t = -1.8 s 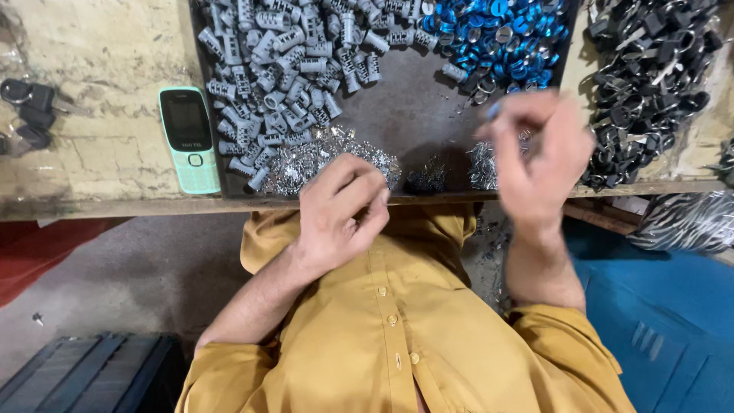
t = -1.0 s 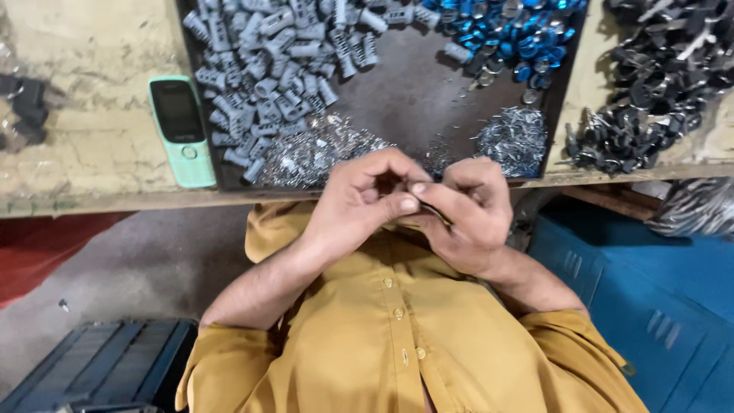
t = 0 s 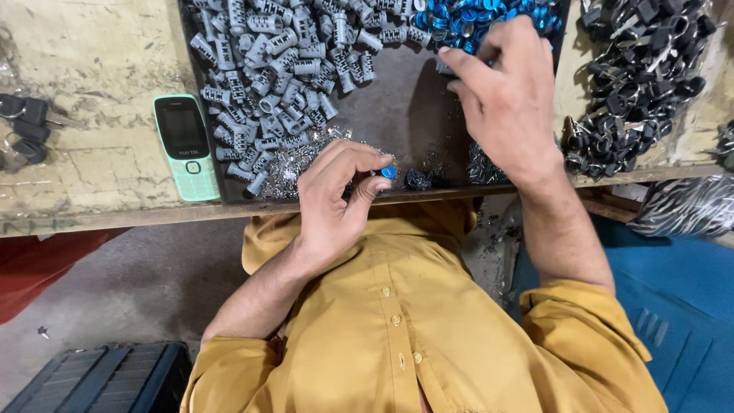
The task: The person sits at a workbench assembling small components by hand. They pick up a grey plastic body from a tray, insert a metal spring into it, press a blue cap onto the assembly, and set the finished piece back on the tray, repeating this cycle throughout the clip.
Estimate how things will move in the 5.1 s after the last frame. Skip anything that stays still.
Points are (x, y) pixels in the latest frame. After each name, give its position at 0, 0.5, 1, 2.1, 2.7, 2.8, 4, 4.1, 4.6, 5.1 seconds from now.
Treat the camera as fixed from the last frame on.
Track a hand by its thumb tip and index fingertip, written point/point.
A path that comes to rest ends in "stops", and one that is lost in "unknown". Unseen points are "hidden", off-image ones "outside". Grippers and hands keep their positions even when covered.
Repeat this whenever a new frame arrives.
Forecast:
blue cap: (389, 172) (387, 173) (391, 171) hidden (407, 229) hidden hidden hidden hidden hidden
grey plastic cylinder body: (376, 173) (375, 174) (380, 172) hidden (408, 219) hidden hidden hidden hidden hidden
grey cylinder body with blue end: (445, 67) (545, 40) (571, 103) (473, 202) hidden hidden hidden hidden hidden hidden
black-headed key: hidden hidden (530, 112) (441, 190) hidden hidden hidden hidden hidden hidden
small metal spring piece: hidden hidden hidden hidden hidden hidden (350, 179) (355, 182) (362, 181) (391, 187)
left hand: (392, 177)/(382, 163) (392, 177)/(382, 162) (392, 177)/(386, 163) (392, 194)/(393, 175) (354, 183)/(308, 134) (341, 179)/(303, 137) (345, 186)/(333, 177) (352, 191)/(341, 183) (353, 197)/(353, 194) (362, 191)/(358, 190)
right hand: (457, 89)/(456, 63) (540, 51)/(556, 35) (573, 107)/(580, 89) (431, 190)/(443, 181) (425, 223)/(409, 214) (481, 159)/(493, 99) (363, 176)/(364, 166) (363, 180)/(368, 172) (363, 193)/(368, 184) (464, 128)/(471, 120)

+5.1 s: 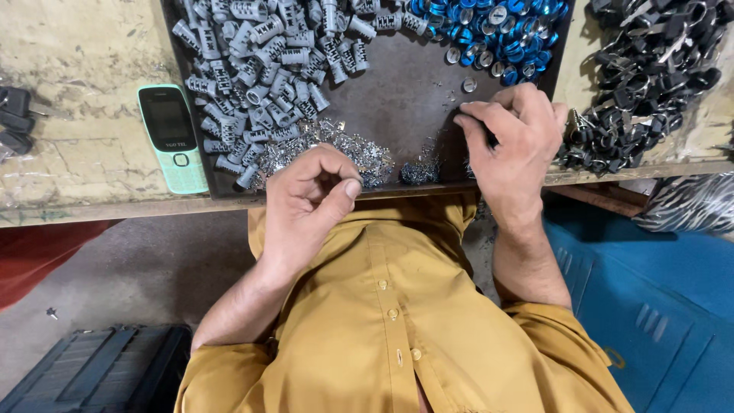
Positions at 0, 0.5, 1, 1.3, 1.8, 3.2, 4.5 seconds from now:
small metal spring piece: (382, 183) (411, 189) (416, 201) (415, 200) hidden hidden (412, 189)
left hand: (353, 186)/(349, 186) (401, 190)/(398, 191) (406, 202)/(405, 201) (408, 203)/(404, 204) (404, 189)/(401, 191) (410, 201)/(402, 203) (399, 183)/(402, 189)
right hand: (462, 121)/(469, 113) (431, 181)/(432, 178) (418, 192)/(426, 186) (415, 198)/(426, 191) (505, 157)/(511, 147) (519, 141)/(538, 148) (413, 190)/(429, 183)

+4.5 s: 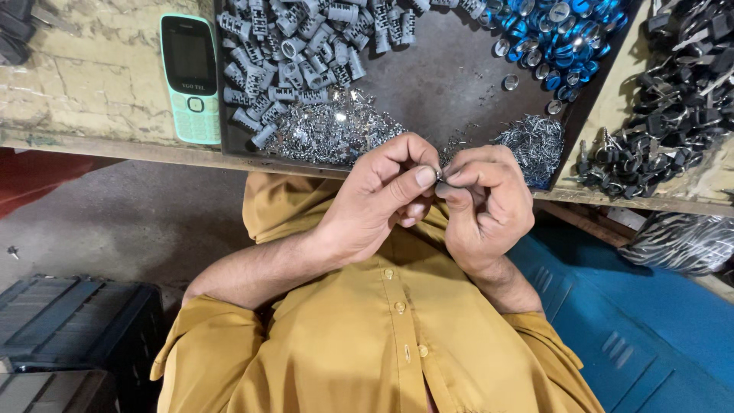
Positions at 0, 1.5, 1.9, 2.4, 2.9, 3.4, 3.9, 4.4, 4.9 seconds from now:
small metal spring piece: (440, 178) hidden hidden (416, 185) hidden hidden hidden hidden hidden
grey plastic cylinder body: hidden hidden (428, 152) (429, 177) (418, 190) (424, 177) (428, 175) (433, 174) (428, 162)
left hand: (429, 170)/(430, 176) (373, 147)/(365, 151) (403, 162)/(399, 164) (408, 177)/(400, 178) (410, 188)/(387, 183) (409, 184)/(418, 171) (392, 164)/(396, 153) (426, 189)/(427, 179) (435, 179)/(442, 163)
right hand: (443, 179)/(459, 174) (401, 39)/(403, 15) (427, 155)/(444, 142) (435, 168)/(427, 152) (430, 183)/(418, 164) (417, 183)/(433, 160) (529, 79)/(535, 68) (445, 184)/(452, 164) (428, 197)/(442, 169)

